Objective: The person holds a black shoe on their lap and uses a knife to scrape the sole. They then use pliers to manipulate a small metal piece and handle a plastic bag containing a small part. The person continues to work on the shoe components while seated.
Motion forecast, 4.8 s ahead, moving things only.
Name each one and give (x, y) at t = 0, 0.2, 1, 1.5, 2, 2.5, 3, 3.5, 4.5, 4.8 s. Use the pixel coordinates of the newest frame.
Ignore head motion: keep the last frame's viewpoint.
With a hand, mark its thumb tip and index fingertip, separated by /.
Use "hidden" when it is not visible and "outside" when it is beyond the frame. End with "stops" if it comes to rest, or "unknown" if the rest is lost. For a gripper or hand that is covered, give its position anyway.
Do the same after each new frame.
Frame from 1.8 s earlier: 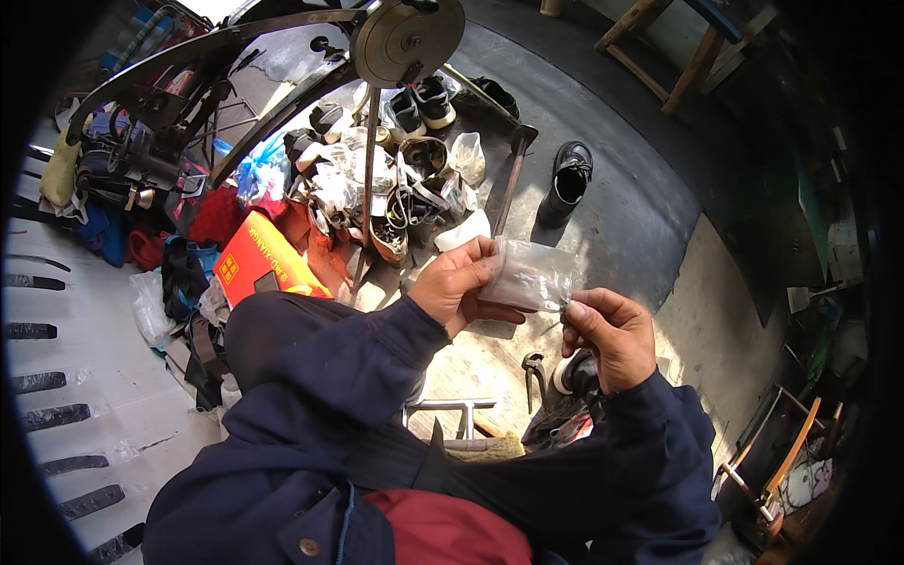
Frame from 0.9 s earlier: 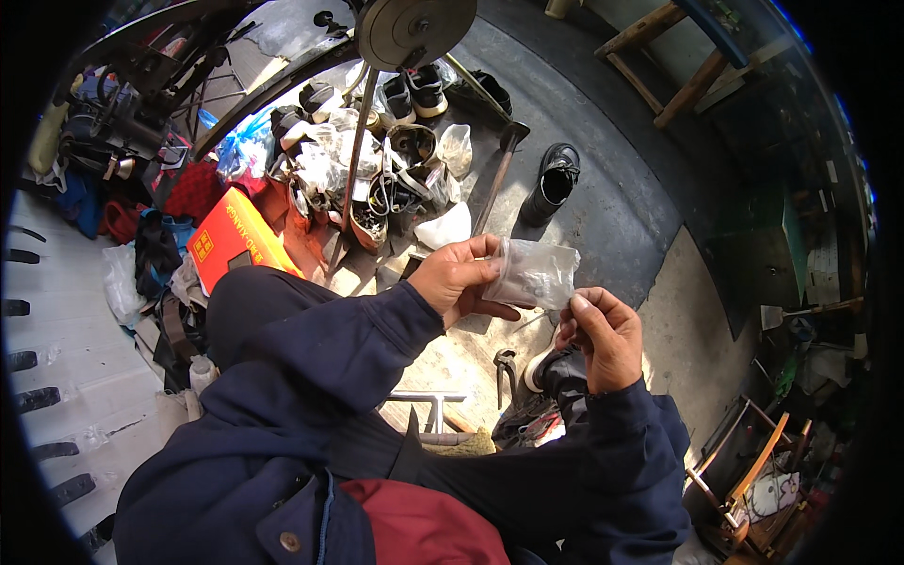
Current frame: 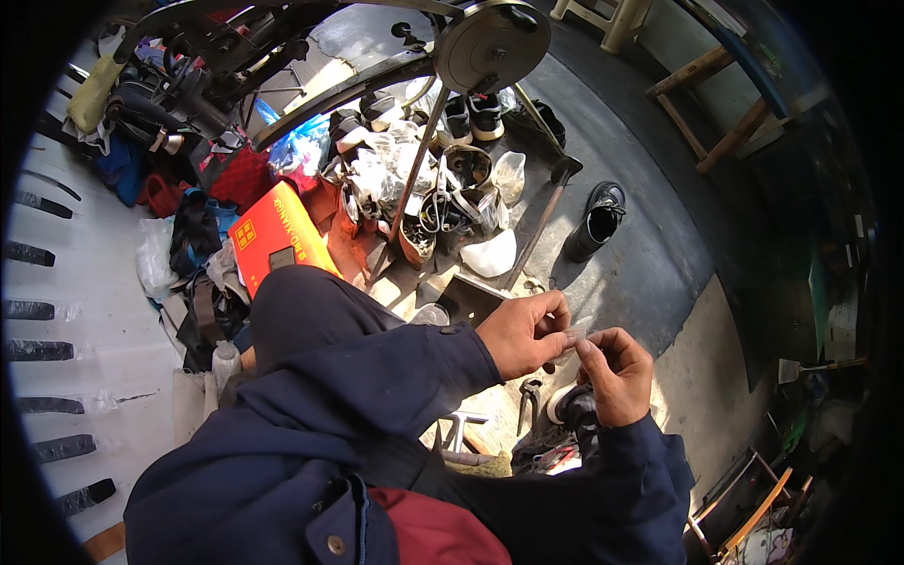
left hand: (570, 340)/(561, 331) (565, 334)/(558, 324) (568, 332)/(564, 331) (568, 331)/(564, 330) (576, 340)/(572, 341) (567, 344)/(579, 320) (575, 339)/(579, 321) (583, 320)/(583, 326) (581, 311)/(585, 315) (578, 312)/(581, 317)
right hand: (581, 343)/(585, 347) (594, 342)/(599, 350) (589, 348)/(592, 326) (585, 346)/(588, 333) (588, 344)/(591, 343) (587, 347)/(593, 344) (595, 344)/(605, 341) (604, 340)/(606, 342) stops

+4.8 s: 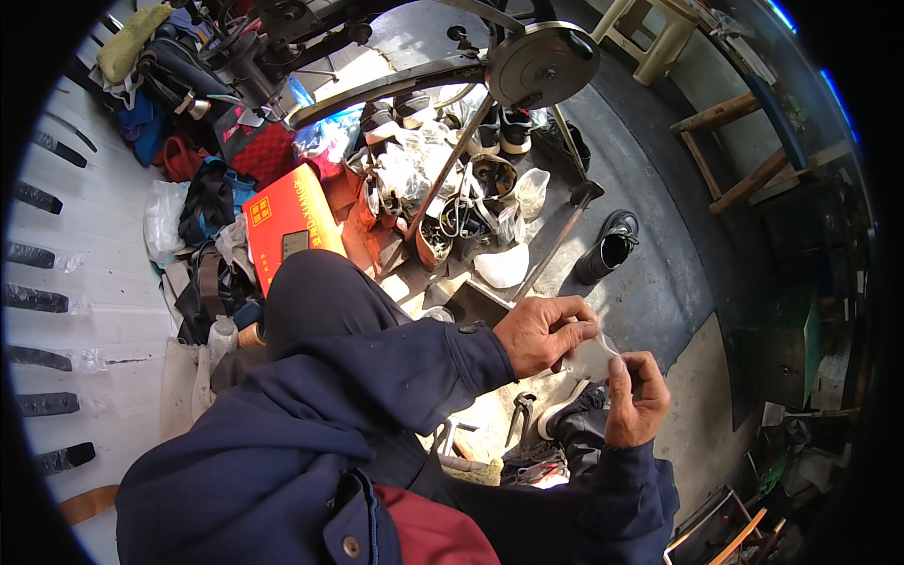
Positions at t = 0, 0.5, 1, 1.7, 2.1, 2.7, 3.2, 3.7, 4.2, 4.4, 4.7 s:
small clear plastic bag: (593, 355) (589, 364) (589, 366) (589, 369) stops
left hand: (591, 332)/(592, 337) (596, 348)/(594, 346) (594, 351)/(587, 353) (592, 354)/(592, 350) (593, 353)/(588, 353) stops

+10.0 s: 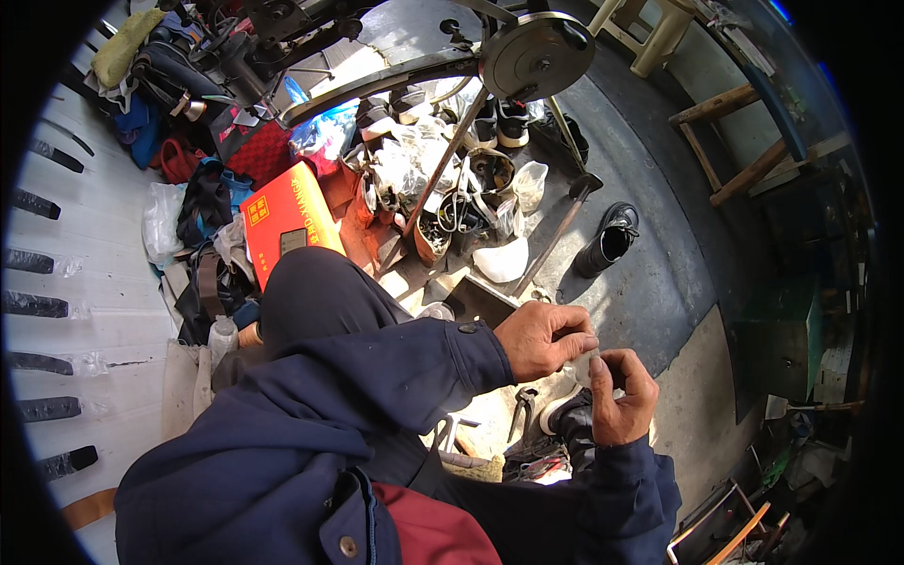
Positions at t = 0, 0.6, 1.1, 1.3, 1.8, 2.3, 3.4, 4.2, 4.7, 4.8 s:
small clear plastic bag: (582, 364) (582, 365) (582, 364) (583, 365) (582, 363) (582, 363) (559, 281) (483, 166) (474, 183) (472, 180)
left hand: (592, 344)/(582, 349) (593, 344)/(581, 351) (592, 344)/(582, 350) (593, 342)/(584, 349) (593, 343)/(579, 350) (593, 341)/(581, 348) (554, 261)/(547, 264) (486, 161)/(486, 160) (465, 180)/(480, 180) (460, 180)/(474, 180)
right hand: (599, 361)/(601, 364) (598, 361)/(601, 364) (598, 361)/(600, 364) (597, 360)/(601, 364) (597, 361)/(601, 364) (597, 360)/(601, 363) (566, 394)/(577, 382) (573, 421)/(582, 402) (577, 418)/(582, 394) (579, 420)/(585, 395)

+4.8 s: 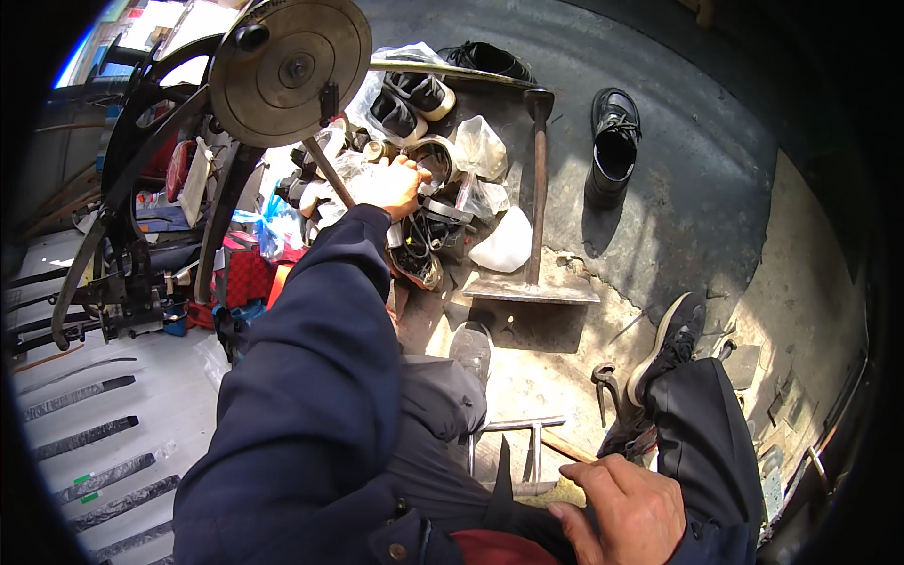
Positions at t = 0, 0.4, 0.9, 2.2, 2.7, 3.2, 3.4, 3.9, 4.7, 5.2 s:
clear plastic bag of dark small parts: hidden (427, 163) (423, 165) (582, 411) (554, 400) (570, 385) (582, 389) (585, 386) (574, 393) (581, 389)
left hand: (410, 192)/(426, 180) (418, 156)/(415, 151) (401, 162)/(406, 160) (544, 393)/(546, 378) (510, 393)/(521, 376) (566, 420)/(580, 379) (578, 430)/(591, 392) (567, 408)/(587, 388) (559, 427)/(582, 394) (555, 400)/(583, 382)
right hand: (561, 504)/(567, 470) (564, 507)/(569, 471) (558, 518)/(563, 483) (628, 441)/(627, 414) (612, 413)/(610, 374) (614, 396)/(621, 369) (634, 387)/(632, 375) (627, 399)/(632, 359) (613, 406)/(621, 356) (622, 398)/(626, 365)

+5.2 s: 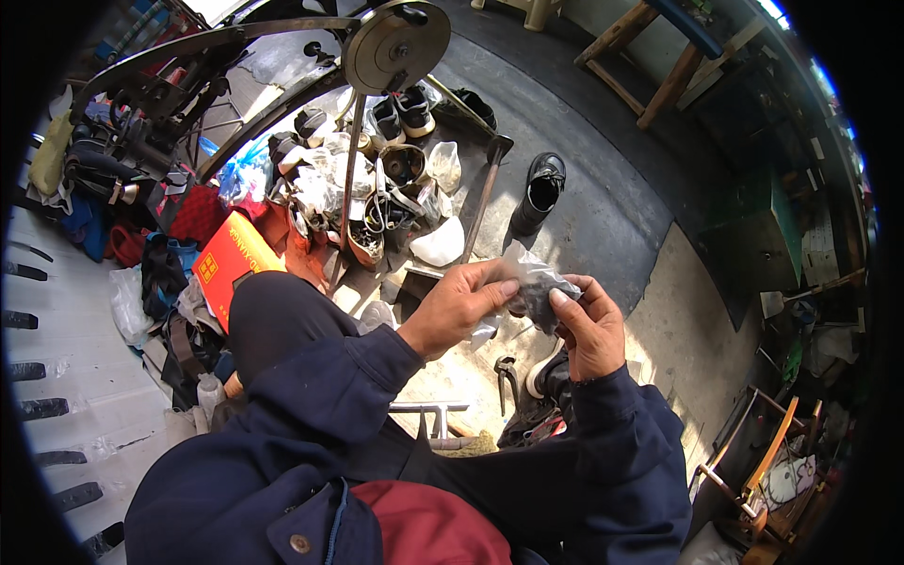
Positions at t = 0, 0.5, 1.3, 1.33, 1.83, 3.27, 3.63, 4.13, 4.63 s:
clear plastic bag of dark small parts: (531, 288) (527, 288) (526, 283) (526, 283) (536, 289) (522, 303) (517, 306) (533, 306) (531, 311)
left hand: (520, 284)/(533, 283) (513, 282)/(529, 283) (504, 271)/(522, 272) (504, 271)/(523, 272) (517, 277)/(533, 281) (518, 276)/(547, 268) (512, 269)/(548, 260) (524, 286)/(542, 267) (520, 299)/(529, 288)
right hand: (558, 295)/(557, 281) (569, 286)/(556, 281) (553, 303)/(553, 273) (553, 303)/(553, 273) (561, 297)/(559, 277) (533, 311)/(537, 293) (538, 303)/(544, 280) (543, 308)/(553, 295) (539, 319)/(540, 300)

